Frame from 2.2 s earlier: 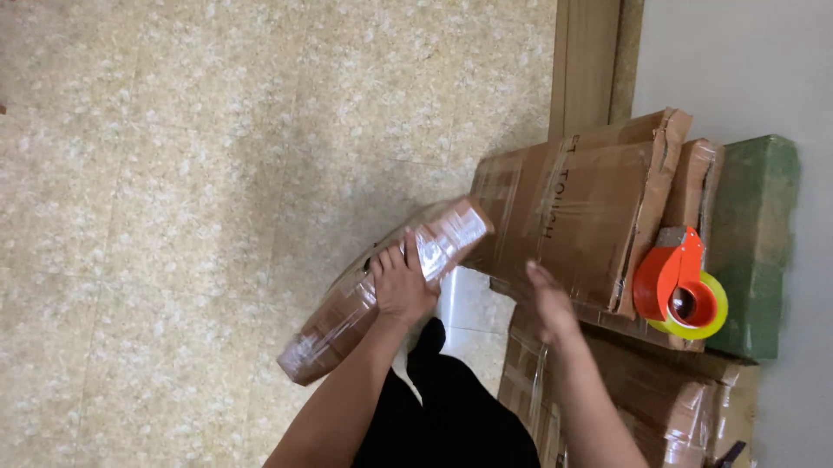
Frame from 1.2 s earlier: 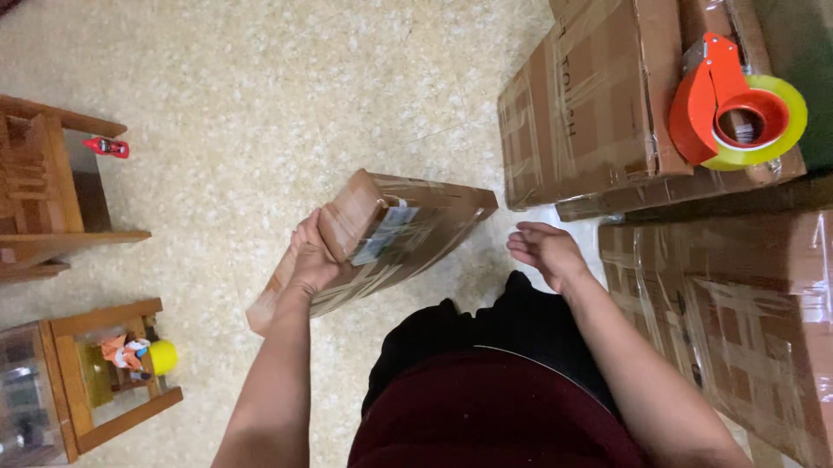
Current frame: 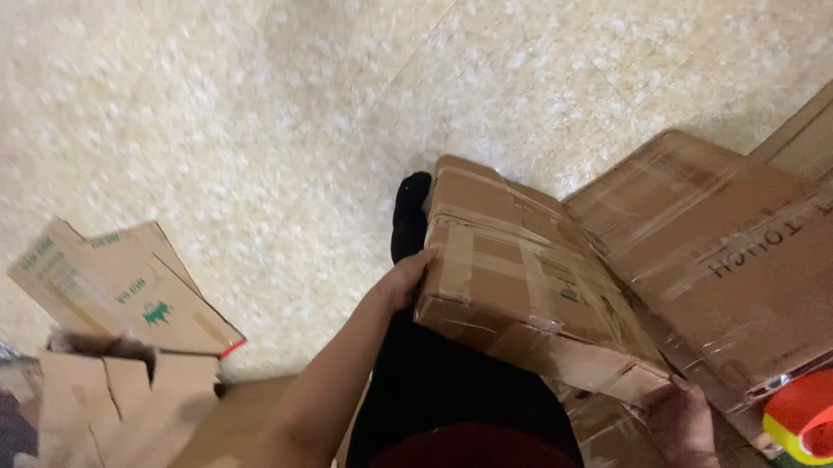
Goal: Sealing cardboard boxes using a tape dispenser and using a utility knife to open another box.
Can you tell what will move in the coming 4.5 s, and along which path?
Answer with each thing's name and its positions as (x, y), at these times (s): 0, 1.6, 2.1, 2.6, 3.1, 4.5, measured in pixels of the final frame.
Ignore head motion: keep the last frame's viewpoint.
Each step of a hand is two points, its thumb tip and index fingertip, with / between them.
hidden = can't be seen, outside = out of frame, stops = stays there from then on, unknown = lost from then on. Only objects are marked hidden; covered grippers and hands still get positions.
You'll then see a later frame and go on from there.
flat cardboard box with white contents: (534, 279) outside (552, 308) (537, 323) (541, 277) (551, 262)
left hand: (437, 249)/(447, 261) (327, 58)/(423, 46) (553, 61)/(568, 70) (592, 94)/(605, 118) (548, 257)/(554, 178) (500, 239)/(513, 206)

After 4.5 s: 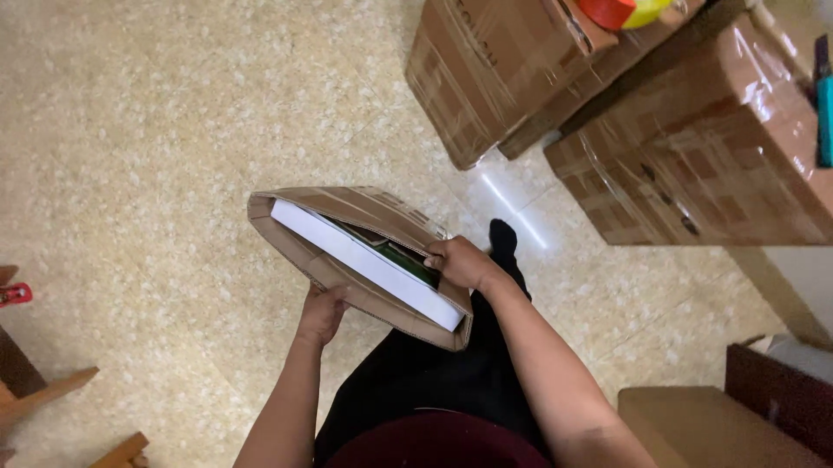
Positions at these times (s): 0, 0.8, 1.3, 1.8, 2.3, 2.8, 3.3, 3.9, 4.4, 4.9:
flat cardboard box with white contents: (362, 260) (382, 239) (365, 240) (368, 228) (355, 233) (328, 228) (325, 222) (332, 220) (346, 225) (347, 224)
teal utility knife: (824, 110) (824, 110) (824, 110) (674, 193) (474, 303) (405, 347) (405, 320) (384, 326) (363, 294) (381, 275)
left hand: (345, 289)/(335, 268) (371, 258)/(355, 241) (384, 273)/(365, 262) (422, 297)/(369, 281) (441, 293)/(431, 286) (426, 312)/(421, 298) (426, 313)/(425, 308) (426, 312)/(418, 301) (404, 258)/(369, 234) (402, 264)/(369, 227)
right hand: (427, 261)/(428, 257) (443, 270)/(442, 264) (738, 155)/(735, 150) unknown

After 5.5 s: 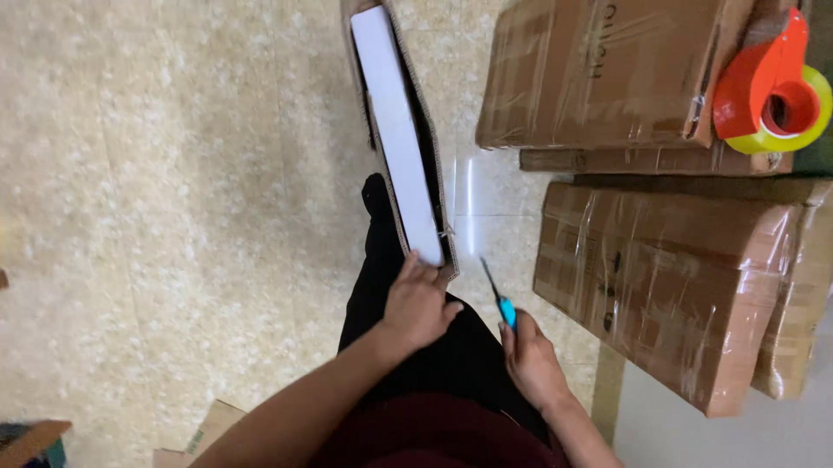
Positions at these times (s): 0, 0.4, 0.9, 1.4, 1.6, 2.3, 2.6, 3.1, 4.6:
flat cardboard box with white contents: (401, 137) (402, 148) (399, 147) (397, 144) (398, 145) (409, 140) (427, 144) (453, 142) (463, 140)
teal utility knife: (505, 309) (490, 320) (486, 316) (475, 300) (472, 296) (506, 332) (487, 334) (481, 321) (476, 286)
left hand: (452, 297)/(445, 270) (438, 292)/(445, 277) (436, 293)/(442, 282) (434, 295)/(441, 283) (434, 295)/(443, 281) (420, 284)/(434, 269) (439, 274)/(448, 267) (465, 259)/(469, 255) (472, 252)/(473, 249)
right hand: (504, 322)/(512, 312) (491, 340)/(502, 325) (484, 335)/(501, 335) (470, 315)/(483, 312) (467, 308)/(478, 304) (505, 352)/(519, 350) (480, 352)/(495, 354) (471, 335)/(486, 344) (465, 299)/(478, 304)

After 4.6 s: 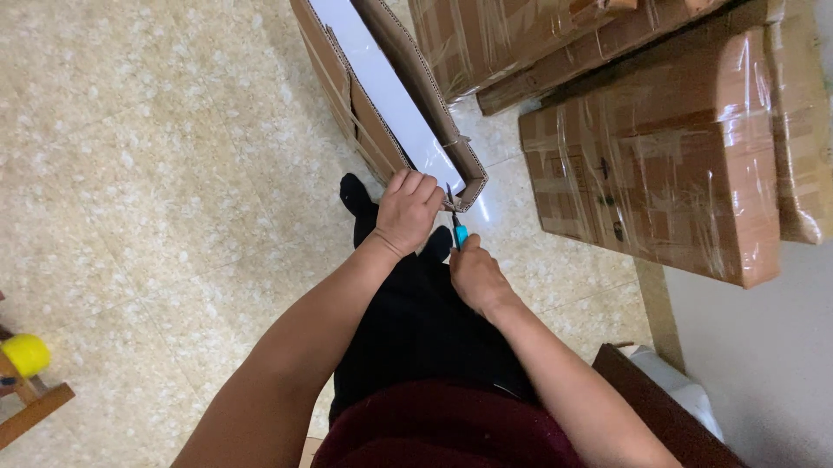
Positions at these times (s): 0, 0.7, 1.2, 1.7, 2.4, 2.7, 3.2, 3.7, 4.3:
flat cardboard box with white contents: (385, 91) (380, 87) (383, 82) (367, 79) (341, 141) (336, 143) (328, 137) stops
teal utility knife: (461, 235) (454, 242) (452, 233) (547, 267) (307, 83) (270, 57) (277, 60) (264, 47) (281, 49)
left hand: (438, 202)/(437, 199) (438, 202)/(436, 198) (437, 203)/(433, 199) (420, 215)/(427, 208) (265, 60)/(248, 43) (265, 73)/(253, 49) (259, 71)/(246, 43) (258, 72)/(244, 46) (261, 62)/(228, 15)
right hand: (453, 251)/(470, 252) (450, 254)/(464, 255) (445, 248)/(460, 249) (550, 284)/(562, 281) (305, 106)/(327, 102) (276, 79)/(296, 69) (283, 79)/(301, 75) (271, 63)/(291, 59) (272, 74)/(297, 77)

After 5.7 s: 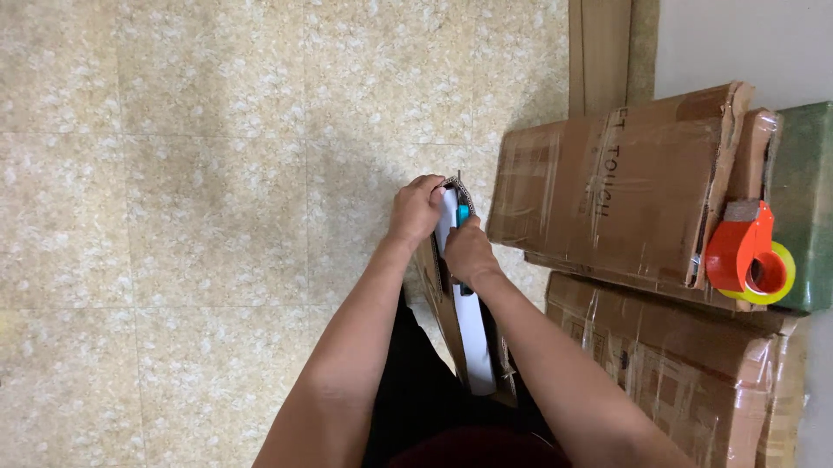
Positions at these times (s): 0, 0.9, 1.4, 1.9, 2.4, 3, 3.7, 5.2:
flat cardboard box with white contents: (462, 292) (465, 288) (466, 290) (470, 295) (467, 301) (462, 296) (463, 285) (469, 243)
teal utility knife: (462, 216) (505, 257) (564, 312) (527, 239) (530, 236) (589, 390) (565, 371) (757, 369)
left hand: (439, 188)/(441, 177) (447, 172)/(440, 182) (454, 186)/(448, 176) (454, 191)/(446, 189) (452, 221)/(453, 196) (448, 221)/(446, 183) (451, 216)/(450, 177) (462, 257)/(439, 232)
right hand: (451, 229)/(467, 230) (492, 275)/(503, 285) (533, 326)/(535, 330) (484, 261)/(502, 251) (482, 262)/(499, 249) (537, 414)/(542, 387) (482, 377)/(512, 360) (707, 366)/(736, 367)

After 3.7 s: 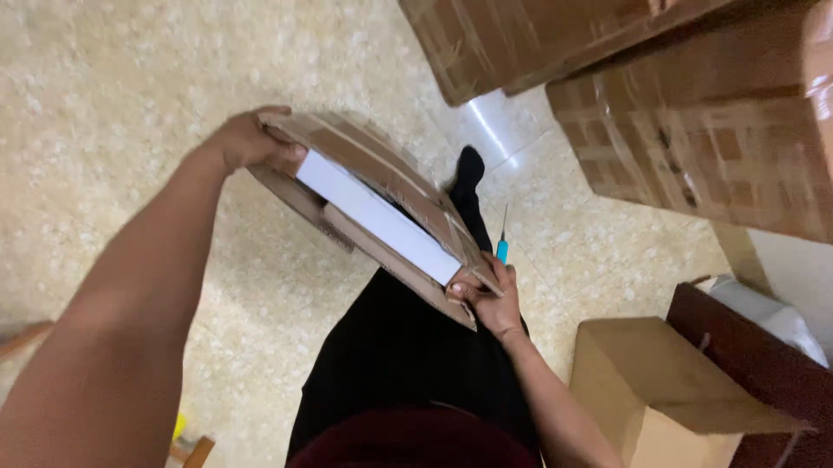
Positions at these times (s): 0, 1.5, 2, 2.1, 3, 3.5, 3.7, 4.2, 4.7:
flat cardboard box with white contents: (375, 214) (359, 167) (345, 171) (334, 177) (334, 165) (336, 162) (333, 164) (374, 163) (364, 163)
teal utility knife: (501, 251) outside outside outside outside (822, 75) stops
left hand: (304, 158)/(290, 113) (353, 189)/(323, 177) (340, 202)/(325, 192) (326, 205)/(298, 193) (311, 197)/(303, 187) (310, 192)/(307, 177) (311, 192)/(307, 182) (361, 183)/(343, 175) (371, 183)/(346, 170)
right hand: (456, 290)/(485, 254) (781, 108)/(828, 83) (498, 180)/(489, 161) (509, 174)/(504, 150) (776, 94)/(801, 79) (831, 48)/outside (798, 86)/(816, 49) (543, 162)/(542, 134) (449, 254)/(452, 183)

